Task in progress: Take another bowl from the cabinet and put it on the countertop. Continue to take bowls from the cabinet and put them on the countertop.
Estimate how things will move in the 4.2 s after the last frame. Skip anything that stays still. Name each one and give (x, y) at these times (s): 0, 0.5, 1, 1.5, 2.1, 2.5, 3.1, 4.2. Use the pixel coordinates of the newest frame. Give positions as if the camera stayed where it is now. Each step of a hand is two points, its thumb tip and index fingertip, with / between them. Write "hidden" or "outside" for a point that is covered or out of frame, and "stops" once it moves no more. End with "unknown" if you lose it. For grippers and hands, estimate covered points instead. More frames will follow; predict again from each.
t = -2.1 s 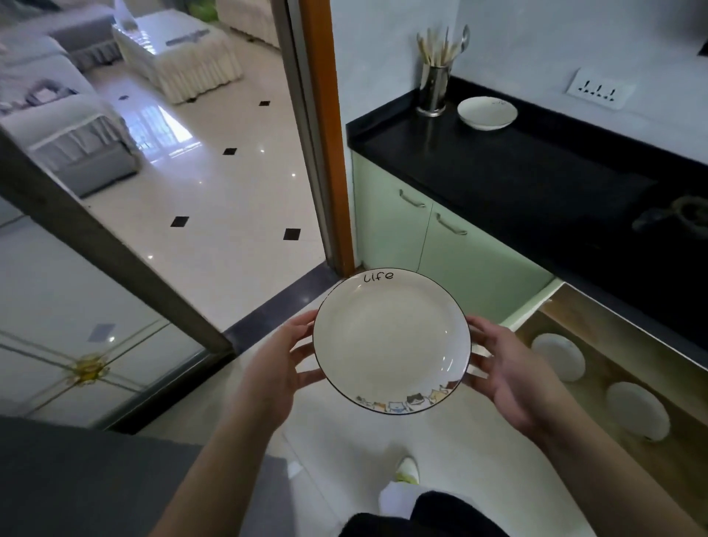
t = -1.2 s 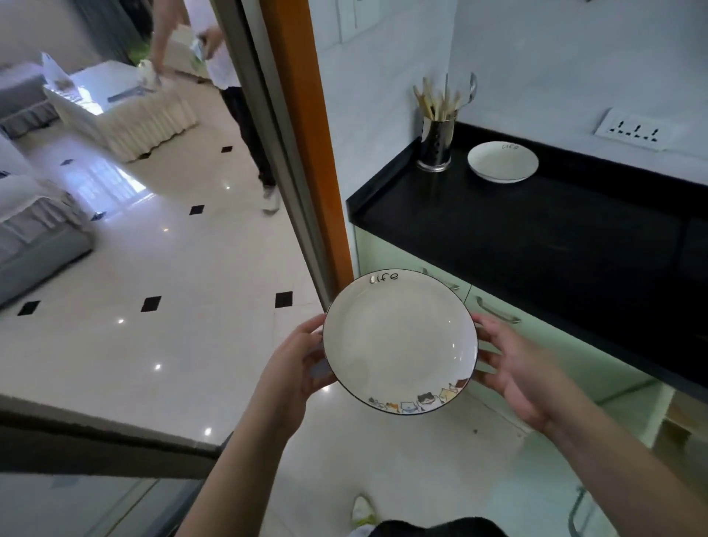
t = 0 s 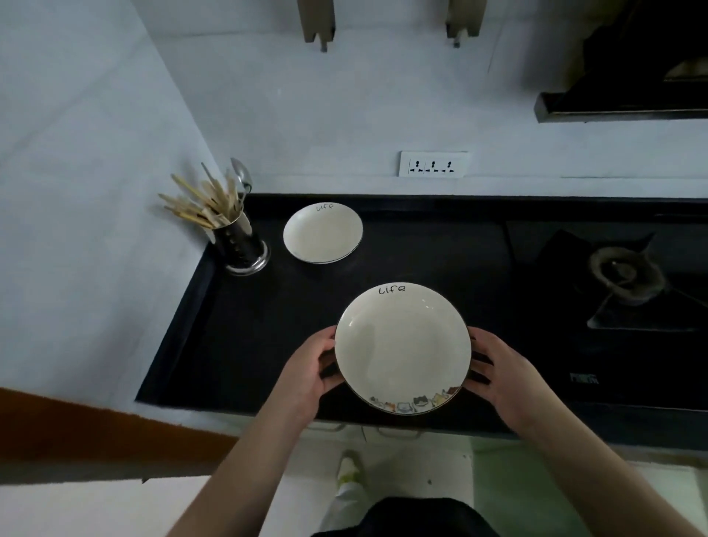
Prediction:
white shallow bowl with cat print: (403, 348) (422, 298) (431, 261) (431, 249) (431, 241) (433, 234) stops
left hand: (332, 342)/(346, 328) (367, 280)/(379, 272) (388, 249)/(393, 247) (393, 237)/(400, 233) (386, 234)/(380, 234) (403, 248)/(407, 240) (410, 255)/(402, 252) (416, 387)/(429, 344)
right hand: (465, 344)/(459, 330) (473, 297)/(467, 290) (478, 253)/(474, 252) (476, 240)/(470, 239) (481, 238)/(474, 234) (473, 253)/(467, 250) (480, 255)/(468, 255) (459, 421)/(491, 387)

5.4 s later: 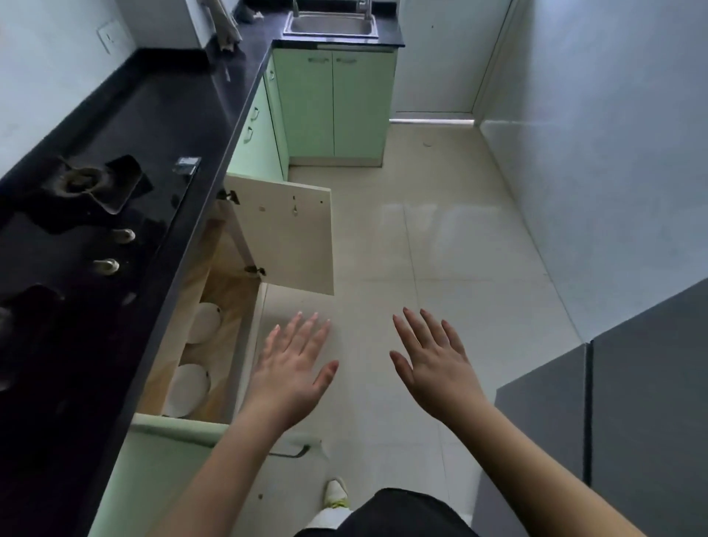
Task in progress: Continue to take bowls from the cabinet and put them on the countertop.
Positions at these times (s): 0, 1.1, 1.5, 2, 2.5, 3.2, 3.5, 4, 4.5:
left hand: (333, 355)/(324, 312) (390, 226)/(373, 205) (321, 218)/(296, 206) (281, 221)/(253, 213) (270, 230)/(238, 244) (261, 298)/(230, 311) (234, 311)/(205, 319) (210, 340)/(185, 352) (194, 366)/(171, 368)
right hand: (394, 348)/(399, 309) (427, 212)/(419, 190) (352, 194)/(338, 179) (305, 175)/(286, 164) (272, 187)/(246, 186) (262, 255)/(234, 255) (237, 274)/(213, 275) (212, 319)/(192, 321) (197, 338)/(182, 339)

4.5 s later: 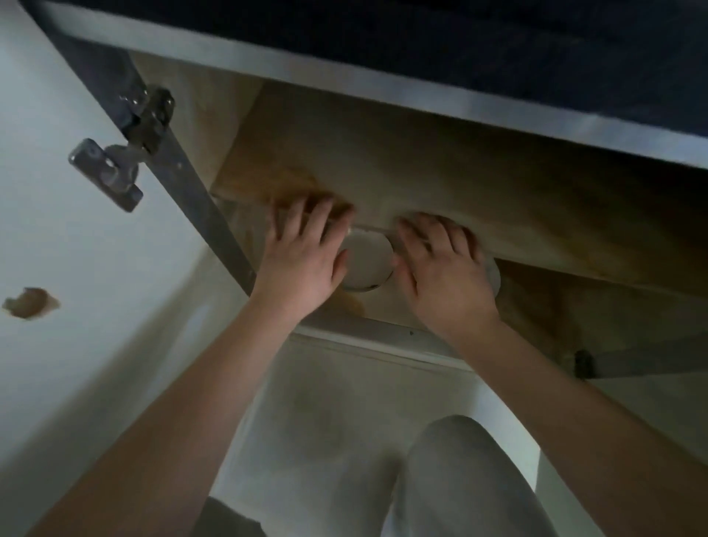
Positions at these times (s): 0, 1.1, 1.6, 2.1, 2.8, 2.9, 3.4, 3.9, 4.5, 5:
white shallow bowl with cat print: (366, 258) (366, 258) (366, 258) (366, 258) (356, 282) (356, 292) (341, 328) (312, 447) hidden hidden
left hand: (343, 255)/(343, 213) (346, 275)/(349, 245) (341, 313)/(342, 280) (337, 310)/(341, 281) (323, 272)/(330, 278) (325, 275)/(332, 288) (295, 312)/(308, 322) (221, 402)/(258, 411) unknown
right hand: (400, 257)/(405, 227) (402, 306)/(399, 278) (369, 309)/(366, 281) (365, 305)/(361, 286) (392, 267)/(384, 265) (388, 273)/(383, 275) (387, 309)/(378, 313) (413, 389)/(395, 389) unknown

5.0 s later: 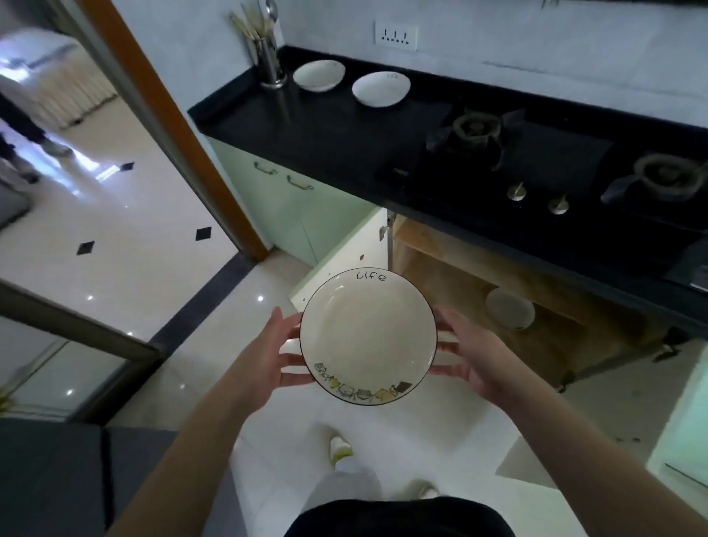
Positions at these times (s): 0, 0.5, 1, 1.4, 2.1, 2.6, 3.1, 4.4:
white shallow bowl with cat print: (368, 335) (198, 317) (145, 251) (138, 184) (92, 110) (189, 78) (234, 76) (245, 71)
left hand: (281, 308)/(310, 315) (149, 300)/(187, 306) (118, 253)/(151, 259) (103, 209)/(134, 213) (101, 138)/(118, 143) (198, 100)/(207, 111) (233, 98)/(243, 108) (253, 96)/(256, 98)
right hand: (437, 305)/(422, 309) (308, 273)/(293, 279) (254, 234)/(239, 240) (226, 177)/(217, 183) (181, 128)/(173, 132) (254, 114)/(251, 119) (284, 109)/(283, 113) (291, 113)/(299, 115)

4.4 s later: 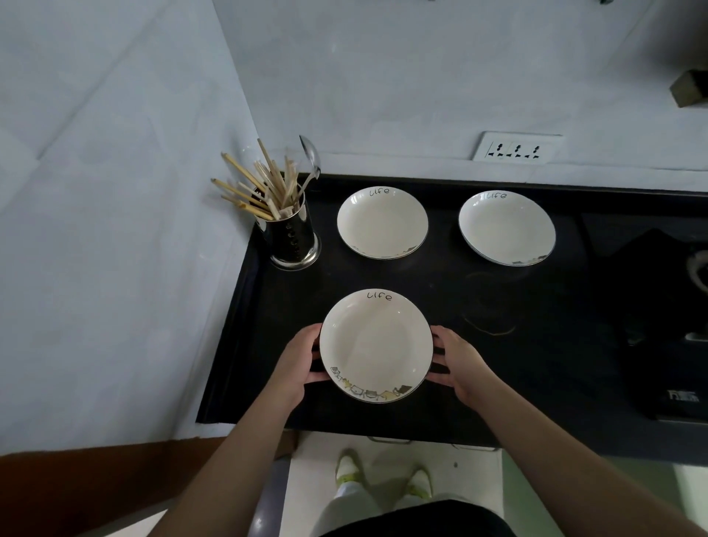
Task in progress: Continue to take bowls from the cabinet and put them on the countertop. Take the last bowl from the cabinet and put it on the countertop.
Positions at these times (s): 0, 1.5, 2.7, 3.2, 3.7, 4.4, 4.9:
white shallow bowl with cat print: (376, 345) (452, 452) hidden hidden hidden hidden hidden
left hand: (325, 326)/(329, 325) outside outside outside outside outside outside
right hand: (424, 338)/(426, 328) outside outside outside outside outside outside

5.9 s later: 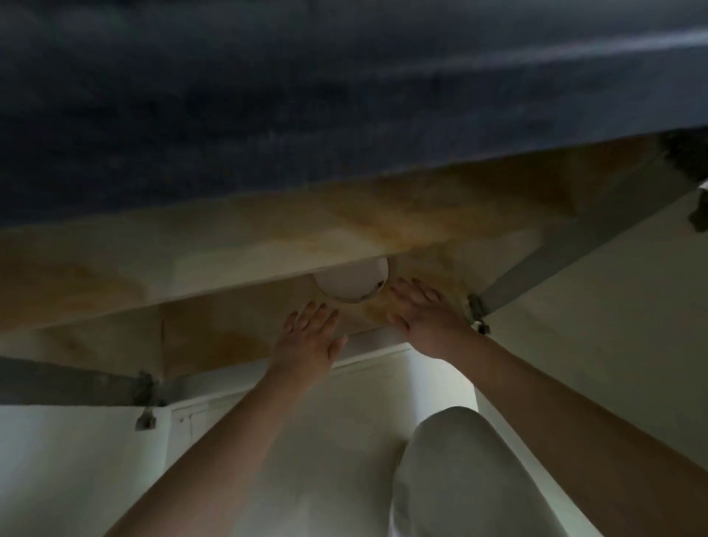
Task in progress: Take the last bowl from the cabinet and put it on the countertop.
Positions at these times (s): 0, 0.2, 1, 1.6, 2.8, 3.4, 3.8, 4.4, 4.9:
white shallow bowl with cat print: (352, 278) (352, 278) (352, 278) (355, 284) (235, 450) hidden hidden hidden hidden
left hand: (341, 335)/(334, 308) (343, 330)/(338, 303) (333, 304)/(333, 288) (315, 274)/(313, 276) (169, 444)/(202, 430) unknown
right hand: (391, 312)/(389, 283) (384, 319)/(380, 290) (372, 306)/(369, 289) (392, 266)/(389, 263) (339, 371)/(318, 396) outside unknown

